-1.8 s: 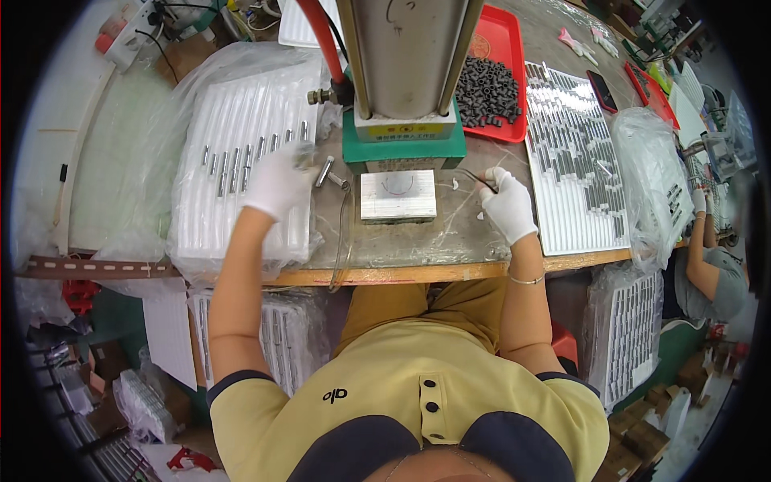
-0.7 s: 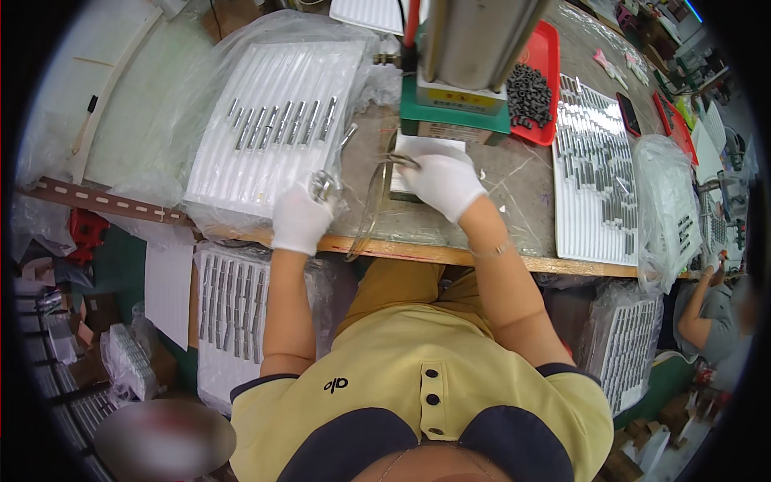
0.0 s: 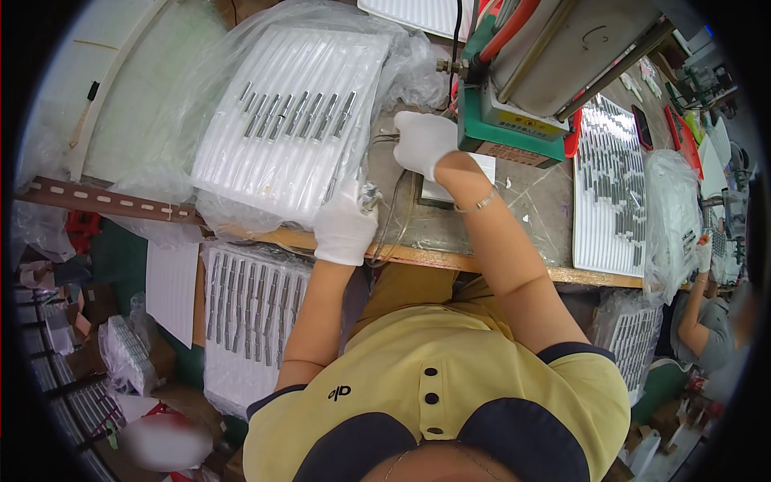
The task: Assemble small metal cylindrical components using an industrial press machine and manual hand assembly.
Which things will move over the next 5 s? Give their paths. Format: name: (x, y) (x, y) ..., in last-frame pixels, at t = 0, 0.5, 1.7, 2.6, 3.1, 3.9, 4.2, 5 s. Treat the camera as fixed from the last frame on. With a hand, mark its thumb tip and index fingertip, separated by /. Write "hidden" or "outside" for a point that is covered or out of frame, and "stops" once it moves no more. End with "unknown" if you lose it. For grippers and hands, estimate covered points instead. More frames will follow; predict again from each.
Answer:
curved metal tweezers: (388, 136) (501, 223) (532, 262) (495, 202) (465, 164) (564, 225) (586, 201) (575, 158)
bunch of shiny metal tubes: (367, 196) (372, 174) (431, 237) (419, 221) (344, 199) (230, 94) (233, 84) (350, 181)
shiny metal tube: (450, 184) (500, 229) (554, 264) (505, 200) (474, 160) (487, 168) stops
left hand: (372, 204)/(358, 195) (379, 188)/(361, 181) (462, 249)/(452, 239) (452, 230)/(441, 222) (378, 203)/(367, 196) (242, 96)/(231, 95) (246, 91)/(232, 92) (374, 200)/(370, 176)
right hand: (407, 141)/(407, 136) (487, 231)/(490, 226) (514, 256)/(527, 245) (476, 203)/(485, 189) (456, 170)/(463, 153) (565, 235)/(565, 228) (583, 201)/(584, 196) (578, 163)/(576, 160)

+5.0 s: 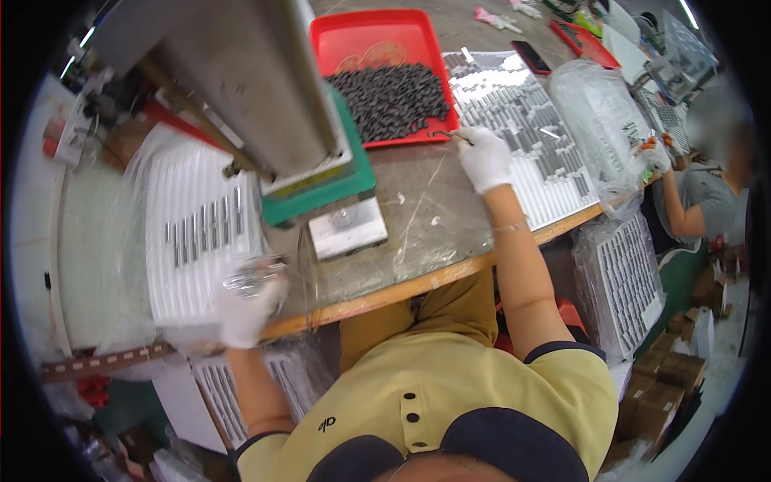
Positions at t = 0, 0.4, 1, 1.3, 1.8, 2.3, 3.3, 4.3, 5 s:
curved metal tweezers: (453, 135) (439, 232) (438, 223) (431, 223) (406, 213) (402, 212) (410, 215) (401, 248) (545, 165)
bunch of shiny metal tubes: (253, 277) (368, 260) (359, 263) (341, 274) (334, 278) (338, 278) (346, 273) (357, 269) (365, 257)
small black plastic insert: (431, 133) (407, 241) (394, 236) (394, 236) (394, 236) (394, 236) (395, 231) (380, 282) hidden
left hand: (280, 283)/(267, 264) (387, 258)/(379, 249) (376, 268)/(369, 259) (360, 277)/(352, 270) (357, 282)/(351, 274) (361, 283)/(353, 276) (367, 278)/(361, 269) (380, 270)/(373, 262) (391, 263)/(386, 245)
right hand: (458, 138)/(457, 136) (447, 237)/(442, 230) (447, 224)/(448, 219) (437, 227)/(437, 222) (413, 214)/(413, 209) (411, 213)/(411, 208) (420, 218)/(418, 212) (423, 237)/(426, 236) (545, 166)/(552, 165)

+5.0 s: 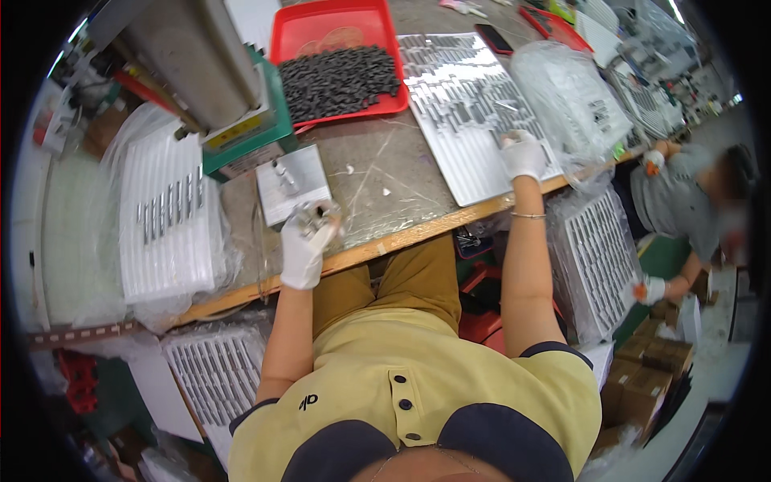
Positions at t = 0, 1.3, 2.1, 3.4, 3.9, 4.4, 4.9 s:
curved metal tweezers: (506, 137) (368, 218) (321, 171) hidden hidden hidden (424, 154)
bunch of shiny metal tubes: (313, 219) (314, 240) (278, 177) (303, 268) (349, 316) (285, 398) (286, 426)
shiny metal tube: (284, 176) (284, 176) (293, 171) (318, 262) hidden hidden hidden
shiny metal tube: hidden (349, 214) (306, 166) (287, 175) stops
left hand: (338, 225)/(334, 208) (325, 242)/(314, 238) (295, 191)/(285, 172) (326, 269)/(314, 262) (371, 325)/(362, 318) (304, 406)/(294, 388) (298, 434)/(284, 432)
right hand: (505, 137)/(513, 138) (353, 225)/(355, 215) (313, 180)/(319, 166) (327, 211)/(321, 213) (352, 225)/(338, 243) (419, 161)/(396, 169) (429, 147)/(407, 152)

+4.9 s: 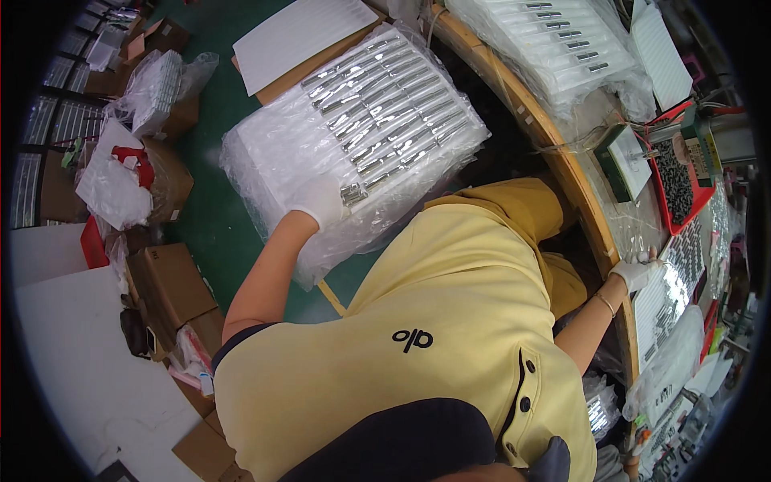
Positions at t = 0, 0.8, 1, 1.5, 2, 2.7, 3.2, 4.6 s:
curved metal tweezers: (657, 260) (655, 264) (654, 265) (654, 266) (656, 265) (649, 242) (650, 236) (647, 228)
bunch of shiny metal tubes: (351, 194) (326, 152) (306, 151) hidden hidden hidden hidden hidden
left hand: (348, 212)/(338, 193) (333, 156)/(319, 147) (315, 155)/(306, 145) (314, 159)/(297, 142) (348, 146)/(323, 120) (500, 156)/(512, 131) (559, 65)/(560, 35) (557, 61)/(561, 46)
right hand: (663, 263)/(654, 247) (663, 266)/(654, 248) (663, 267)/(653, 248) (661, 266)/(652, 249) (658, 267)/(649, 249) (642, 240)/(637, 234) (647, 234)/(635, 227) (646, 226)/(635, 224)

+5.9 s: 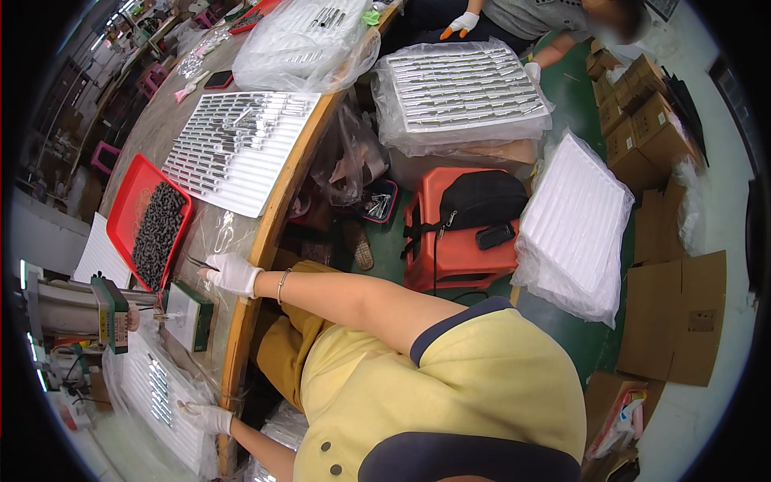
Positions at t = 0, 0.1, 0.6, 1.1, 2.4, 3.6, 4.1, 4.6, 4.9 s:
curved metal tweezers: (204, 265) (203, 266) (203, 269) (200, 269) (400, 125) (538, 108) (526, 119) (410, 117) (406, 113)
right hand: (203, 274)/(214, 274) (203, 275)/(214, 275) (202, 277)/(214, 277) (202, 278)/(212, 277) (403, 132)/(403, 132) (537, 114)/(538, 104) (523, 125)/(526, 120) (413, 123)/(414, 118) (411, 123)/(413, 121)

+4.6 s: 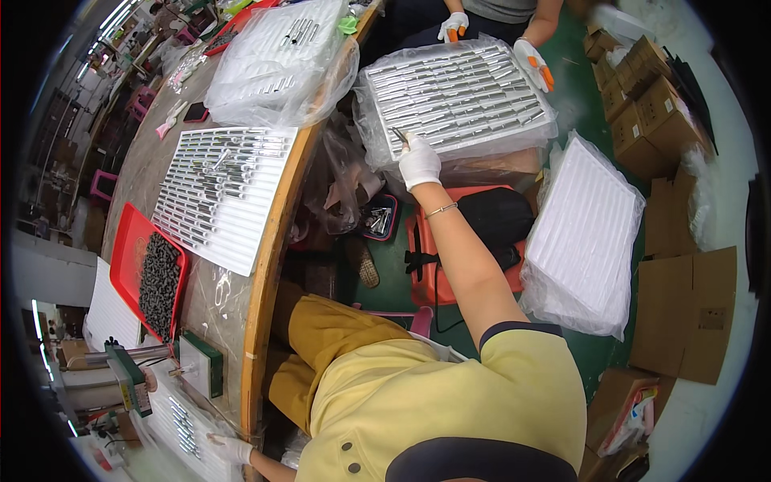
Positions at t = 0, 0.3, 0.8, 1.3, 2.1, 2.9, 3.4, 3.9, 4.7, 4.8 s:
curved metal tweezers: (401, 137) (397, 133) (366, 249) (327, 283) (233, 278) (235, 293) (210, 269) (211, 283) (214, 307) (209, 317)
left hand: (210, 435)/(209, 439) (211, 436)/(207, 437) (208, 437)/(210, 440) (215, 433)/(207, 434) (192, 440)/(183, 440) (201, 422)/(190, 416) (204, 435)/(189, 428) (235, 451)/(226, 452) (230, 443)/(231, 450) (228, 444)/(229, 450)
right hand: (406, 145)/(406, 137) (404, 144)/(405, 140) (383, 251)/(376, 243) (342, 288)/(339, 281) (246, 282)/(236, 279) (240, 291)/(240, 292) (215, 269)/(213, 267) (183, 248)/(187, 246) (220, 301)/(216, 301) (215, 313)/(211, 313)

